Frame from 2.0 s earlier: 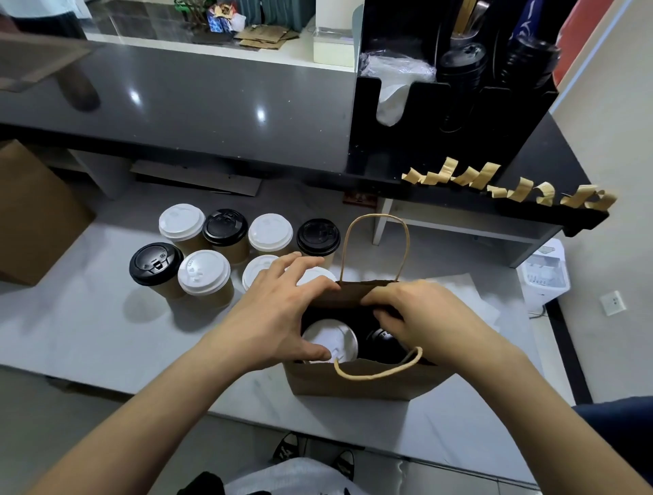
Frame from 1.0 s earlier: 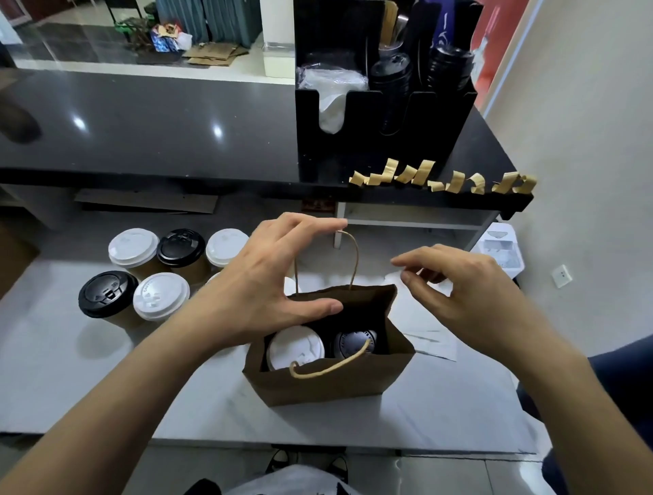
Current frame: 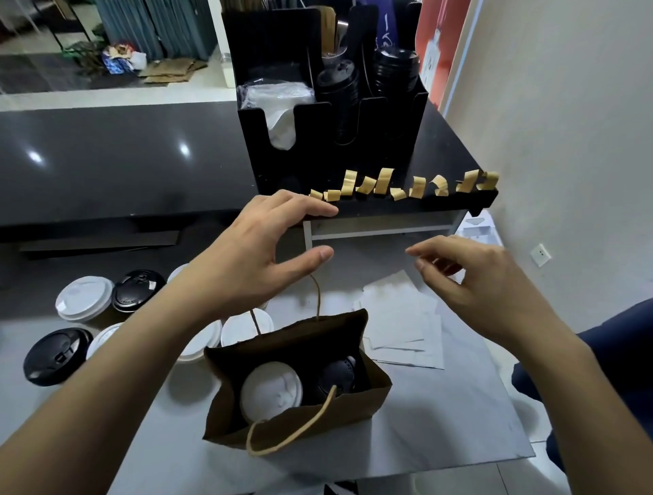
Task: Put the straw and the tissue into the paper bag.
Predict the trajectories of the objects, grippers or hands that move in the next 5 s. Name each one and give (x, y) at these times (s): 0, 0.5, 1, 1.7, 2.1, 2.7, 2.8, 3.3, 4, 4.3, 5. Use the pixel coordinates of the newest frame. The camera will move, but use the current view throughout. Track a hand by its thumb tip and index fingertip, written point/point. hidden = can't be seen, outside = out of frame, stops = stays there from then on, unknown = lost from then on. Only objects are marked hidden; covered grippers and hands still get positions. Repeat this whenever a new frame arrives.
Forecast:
white tissue: (396, 314) (396, 314) (396, 314) (396, 314) (398, 304) (390, 303) (394, 305) (422, 307) (349, 279) (284, 327) (262, 390)
left hand: (327, 252)/(335, 213) (288, 213)/(303, 210) (307, 236)/(320, 240) (314, 258)/(326, 259) (300, 258)/(311, 262) (231, 286)/(250, 279) (220, 293)/(238, 285) (218, 344)/(228, 331) (251, 410)/(252, 341) (255, 427)/(255, 341) (255, 427)/(253, 340)
right hand: (424, 262)/(411, 254) (410, 269)/(405, 266) (393, 299)/(393, 292) (386, 340)/(391, 335) (380, 337)/(385, 332) (401, 317)/(398, 314) (405, 311)/(404, 311) (450, 288)/(448, 283) (361, 301)/(365, 292) (296, 358)/(284, 353) (259, 407)/(272, 390)

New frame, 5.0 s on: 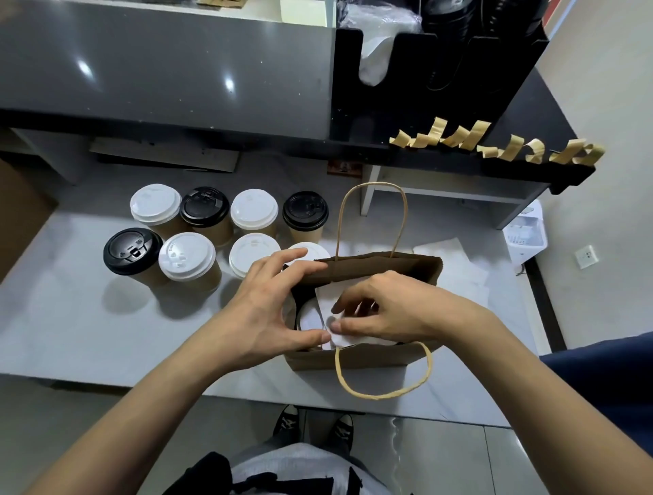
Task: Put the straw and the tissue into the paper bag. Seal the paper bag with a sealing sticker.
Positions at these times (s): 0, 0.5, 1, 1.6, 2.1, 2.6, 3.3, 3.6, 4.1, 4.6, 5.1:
white tissue: (345, 308) (378, 295) stops
tan sealing sticker: (400, 139) (400, 139) (400, 139) (400, 139) (400, 139) (400, 139) (400, 139) (395, 140) (395, 140) (406, 112) (455, 147)
left hand: (328, 340)/(329, 266) (317, 319)/(322, 268) (310, 352)/(301, 283) (307, 322)/(314, 278) (314, 305)/(317, 291) (312, 305)/(320, 290) (311, 308)/(315, 293) stops
right hand: (329, 326)/(335, 316) (424, 270)/(415, 271) (427, 328)/(424, 305) (421, 312)/(429, 297) (429, 304)/(426, 288) (435, 264)/(432, 261) (399, 155)/(410, 142) (393, 141)/(397, 138) (400, 136)/(394, 141) (421, 120)/(411, 127) (456, 153)/(446, 155)

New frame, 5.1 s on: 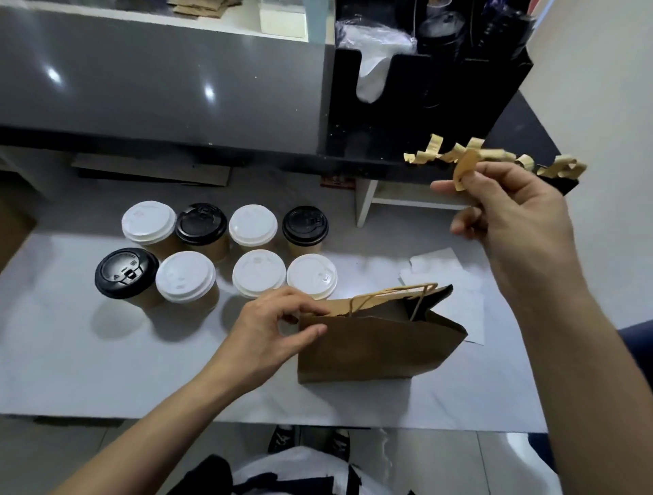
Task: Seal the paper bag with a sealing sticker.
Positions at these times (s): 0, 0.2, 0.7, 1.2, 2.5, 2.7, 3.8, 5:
tan sealing sticker: (465, 168) (471, 195) (335, 334) (319, 322) (321, 319) (322, 321) (323, 325) (324, 330)
left hand: (323, 330)/(328, 313) (322, 331)/(328, 314) (320, 332)/(327, 312) (315, 332)/(323, 311) (316, 320)/(317, 319) (316, 319)/(316, 320) (318, 310)/(322, 306) (323, 321)/(326, 315)
right hand: (469, 175)/(459, 177) (471, 204)/(466, 209) (340, 336)/(333, 334) (326, 328)/(326, 331) (323, 327)/(327, 351) (324, 330)/(329, 358) (324, 337)/(330, 364) (325, 339)/(330, 367)

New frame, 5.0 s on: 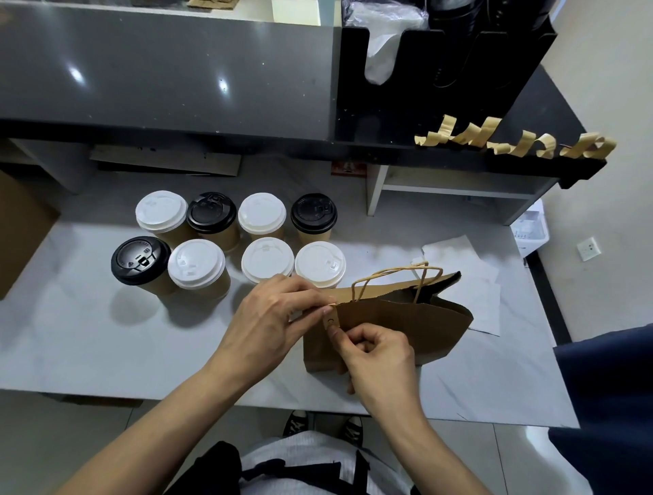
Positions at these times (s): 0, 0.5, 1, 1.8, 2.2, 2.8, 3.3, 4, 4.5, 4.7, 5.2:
brown paper bag with handles: (384, 325) (384, 324) (385, 323) (386, 334) (391, 335) (393, 331) (399, 335) (393, 339) (390, 335) stops
tan sealing sticker: (330, 315) (330, 315) (331, 319) (334, 317) (333, 314) hidden hidden hidden hidden hidden (318, 301)
left hand: (328, 307)/(332, 301) (326, 305)/(329, 300) (331, 307)/(334, 298) (333, 306)/(342, 292) (364, 319)/(364, 288) (375, 308)/(388, 269) (416, 313)/(415, 272) (430, 314)/(416, 288) (415, 305)/(399, 298) stops
right hand: (331, 325)/(336, 352) (335, 326)/(334, 354) (342, 329)/(344, 358) (466, 292)/(461, 315) (459, 298)/(452, 300) (453, 315)/(454, 297) (455, 307)/(458, 294) (454, 308)/(456, 298) (451, 305)/(454, 295) (461, 229)/(459, 224) (435, 148)/(440, 140)

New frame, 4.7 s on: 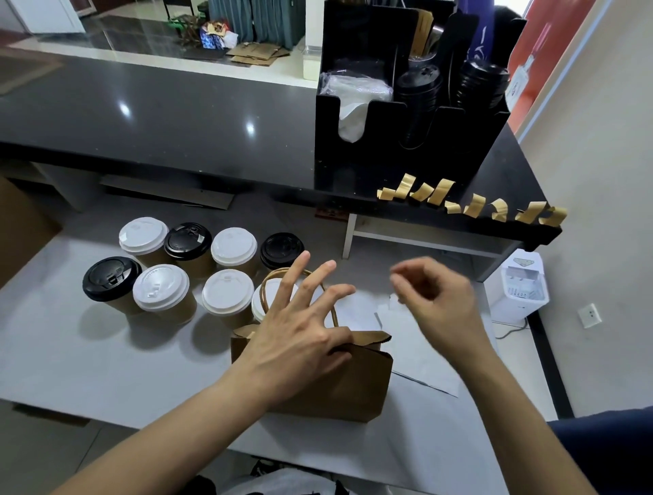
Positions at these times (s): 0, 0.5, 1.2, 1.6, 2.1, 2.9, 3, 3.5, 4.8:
tan sealing sticker: (387, 194) (386, 194) (387, 190) (391, 176) (378, 252) (374, 336) (374, 338) (372, 348) (376, 351)
left hand: (348, 349)/(333, 341) (348, 350)/(335, 342) (350, 349)/(338, 340) (350, 349)/(337, 341) (353, 344)/(338, 336) (354, 341)/(359, 322) (357, 342)/(364, 328) (355, 340)/(359, 339) (367, 341)/(354, 341)
right hand: (393, 281)/(392, 275) (388, 203)/(393, 196) (398, 187)/(393, 187) (407, 181)/(402, 182) (403, 274)/(392, 268) (391, 361)/(381, 354) (388, 362)/(378, 354) (386, 367)/(375, 361) (367, 352)/(397, 358)

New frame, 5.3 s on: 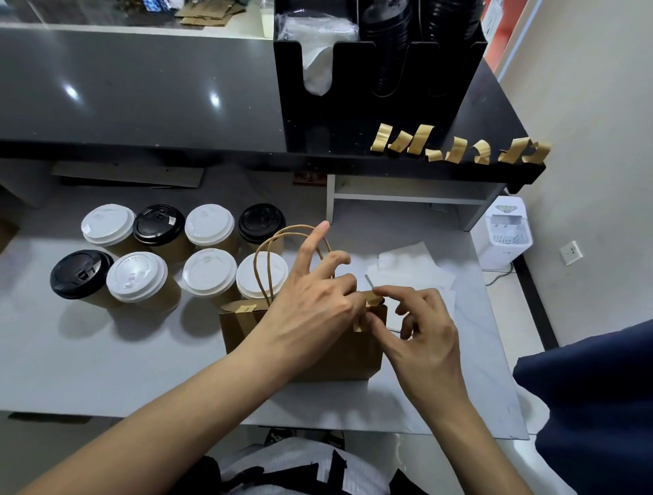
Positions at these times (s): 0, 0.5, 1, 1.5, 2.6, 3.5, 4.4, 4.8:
brown paper bag with handles: (304, 341) (310, 340) (305, 340) (305, 340) (304, 338) (307, 337) (330, 326) (338, 289)
tan sealing sticker: (246, 315) (246, 317) (245, 318) (248, 321) (247, 320) (250, 324) (274, 287) (271, 219)
tan sealing sticker: (365, 311) (360, 311) (360, 314) (361, 313) (360, 314) (362, 312) (390, 279) (404, 214)
left hand: (349, 300)/(346, 301) (278, 269)/(286, 246) (263, 329)/(259, 296) (260, 334)/(263, 307) (259, 332)/(262, 306) (264, 358)/(241, 282) (275, 378)/(248, 310) (281, 360)/(240, 274)
right hand: (367, 316)/(375, 294) (364, 308)/(365, 304) (354, 329)/(355, 300) (358, 324)/(362, 308) (359, 308)/(356, 300) (355, 361)/(378, 273) (374, 346)/(385, 306) (399, 296)/(414, 259)

